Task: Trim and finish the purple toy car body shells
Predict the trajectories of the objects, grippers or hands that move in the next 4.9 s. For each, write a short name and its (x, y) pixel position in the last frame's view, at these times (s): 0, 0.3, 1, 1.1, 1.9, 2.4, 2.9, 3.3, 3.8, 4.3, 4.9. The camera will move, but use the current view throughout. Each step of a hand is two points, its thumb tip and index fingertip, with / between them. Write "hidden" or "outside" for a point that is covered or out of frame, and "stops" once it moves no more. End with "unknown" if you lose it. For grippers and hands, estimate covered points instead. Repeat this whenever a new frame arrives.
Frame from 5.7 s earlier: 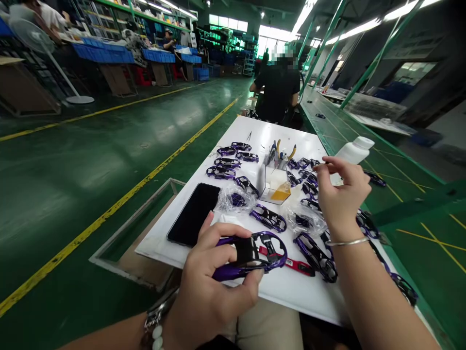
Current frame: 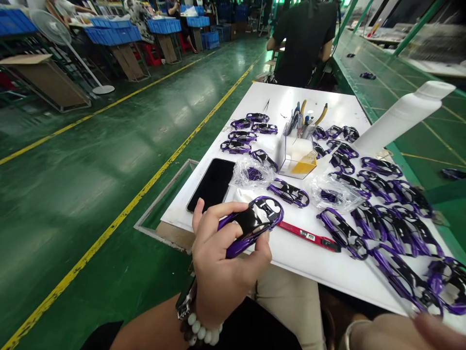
purple toy car body shell: (248, 226) (247, 220) (248, 222) (249, 224) (295, 257) (294, 252) (297, 258) (300, 251) (307, 258) (313, 270) (317, 277)
thin applicator stick: hidden (383, 136) (323, 146) hidden hidden hidden hidden hidden (344, 154) stops
left hand: (256, 230)/(251, 250) (249, 220)/(248, 240) (251, 226)/(245, 248) (253, 227)/(249, 249) (286, 277)/(284, 272) (283, 277)/(278, 271) (298, 287)/(290, 272) (313, 274)/(287, 259) (307, 278)/(295, 268) (311, 291)/(293, 280) (327, 315)/(296, 291)

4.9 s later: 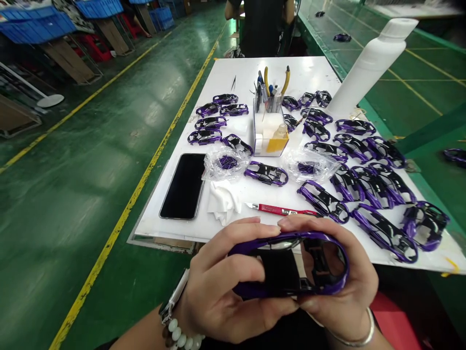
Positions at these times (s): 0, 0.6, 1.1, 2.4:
left hand: (300, 303)/(268, 285) (304, 315)/(272, 287) (291, 293)/(273, 286) (301, 273)/(252, 258)
right hand: (305, 302)/(316, 226) (309, 301)/(318, 229) (322, 315)/(318, 229) (321, 278)/(320, 243)

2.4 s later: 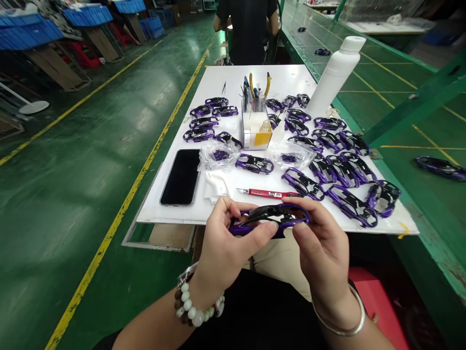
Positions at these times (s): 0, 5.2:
purple toy car body shell: (269, 220) (194, 166)
left hand: (275, 222)/(240, 220) (212, 176)/(197, 161)

